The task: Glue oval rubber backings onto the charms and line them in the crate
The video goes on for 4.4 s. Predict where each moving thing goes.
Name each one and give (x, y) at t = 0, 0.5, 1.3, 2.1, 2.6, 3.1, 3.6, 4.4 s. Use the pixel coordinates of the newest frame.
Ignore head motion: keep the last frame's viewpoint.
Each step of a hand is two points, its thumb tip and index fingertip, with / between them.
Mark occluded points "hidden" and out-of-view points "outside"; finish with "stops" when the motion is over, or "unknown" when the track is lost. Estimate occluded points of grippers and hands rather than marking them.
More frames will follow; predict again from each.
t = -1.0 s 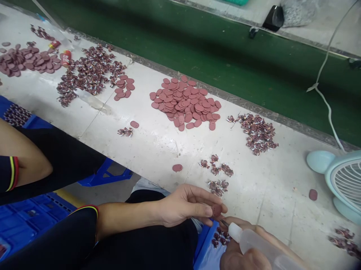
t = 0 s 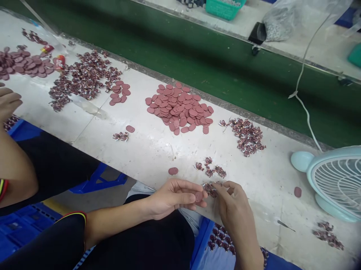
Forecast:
red oval rubber backing: (199, 197) (200, 201) (205, 209) (208, 208) (210, 208) outside (217, 251) (223, 252)
dark red and silver charm: (213, 191) (227, 211) (213, 214) (216, 211) (217, 211) outside (218, 253) (223, 251)
red oval rubber backing: (173, 171) (173, 171) (173, 171) (173, 171) (173, 171) (173, 171) (177, 172) (184, 174)
left hand: (198, 198)/(203, 190) (201, 203)/(206, 194) (205, 219)/(208, 205) (208, 216)/(208, 212) (211, 217)/(211, 213) (175, 173)/(176, 167) (186, 179)/(188, 171) (185, 174)/(188, 166)
right hand: (222, 193)/(213, 183) (224, 213)/(229, 207) (211, 216)/(213, 211) (212, 215)/(215, 210) (213, 215)/(218, 209) outside (216, 253)/(218, 253) (233, 256)/(233, 258)

